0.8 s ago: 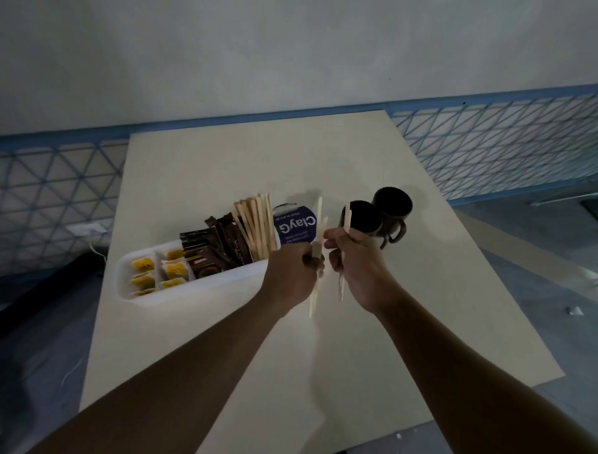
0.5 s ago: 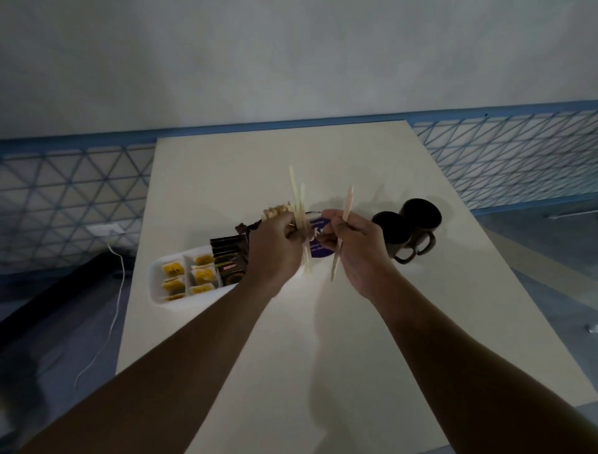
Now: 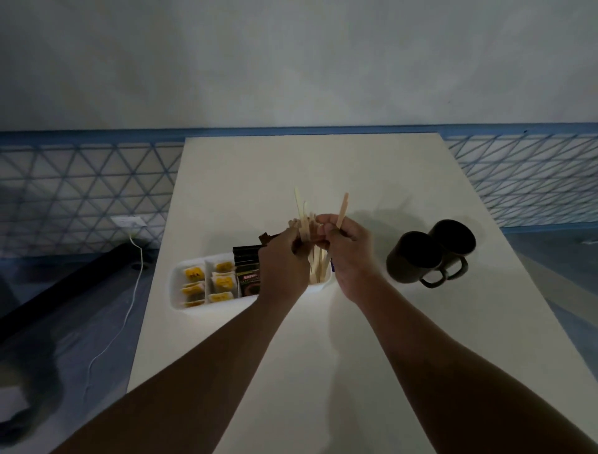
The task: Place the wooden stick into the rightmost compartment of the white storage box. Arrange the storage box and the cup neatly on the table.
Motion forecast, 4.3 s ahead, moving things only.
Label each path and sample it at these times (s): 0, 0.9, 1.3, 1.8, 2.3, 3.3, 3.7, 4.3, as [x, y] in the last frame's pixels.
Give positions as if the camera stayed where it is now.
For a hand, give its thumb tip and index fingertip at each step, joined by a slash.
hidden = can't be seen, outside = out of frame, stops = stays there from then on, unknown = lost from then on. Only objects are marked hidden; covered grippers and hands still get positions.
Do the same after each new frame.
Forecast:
white storage box with sachets and stirrers: [249, 279] [249, 279] [249, 279] [249, 279] [249, 279] [252, 276] [247, 233] [247, 156]
left hand: [311, 240]/[314, 236] [315, 222]/[293, 210] [303, 232]/[303, 205] [308, 235]/[303, 203] [270, 220]/[257, 202] [215, 307]/[188, 285] [208, 255]/[185, 233] [220, 171]/[197, 157]
right hand: [328, 230]/[316, 223] [329, 234]/[328, 213] [318, 242]/[310, 219] [326, 257]/[314, 229] [327, 268]/[316, 248] [292, 301]/[306, 255] [285, 253]/[304, 213] [275, 172]/[293, 147]

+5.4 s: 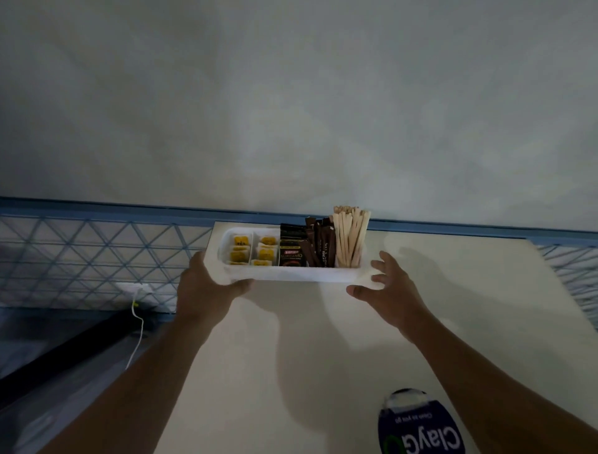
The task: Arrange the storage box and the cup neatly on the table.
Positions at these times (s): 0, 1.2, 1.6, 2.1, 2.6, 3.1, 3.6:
black mug: outside outside outside outside [435, 353] [393, 266] [388, 252]
black mug: outside outside outside outside [531, 368] [462, 279] [439, 257]
left hand: [252, 282]/[218, 257] outside outside outside [475, 408]/[490, 436] [413, 283]/[423, 302] [403, 265]/[412, 279]
right hand: [348, 289]/[379, 252] outside outside outside [560, 406]/[543, 426] [475, 298]/[464, 310] [450, 270]/[441, 283]

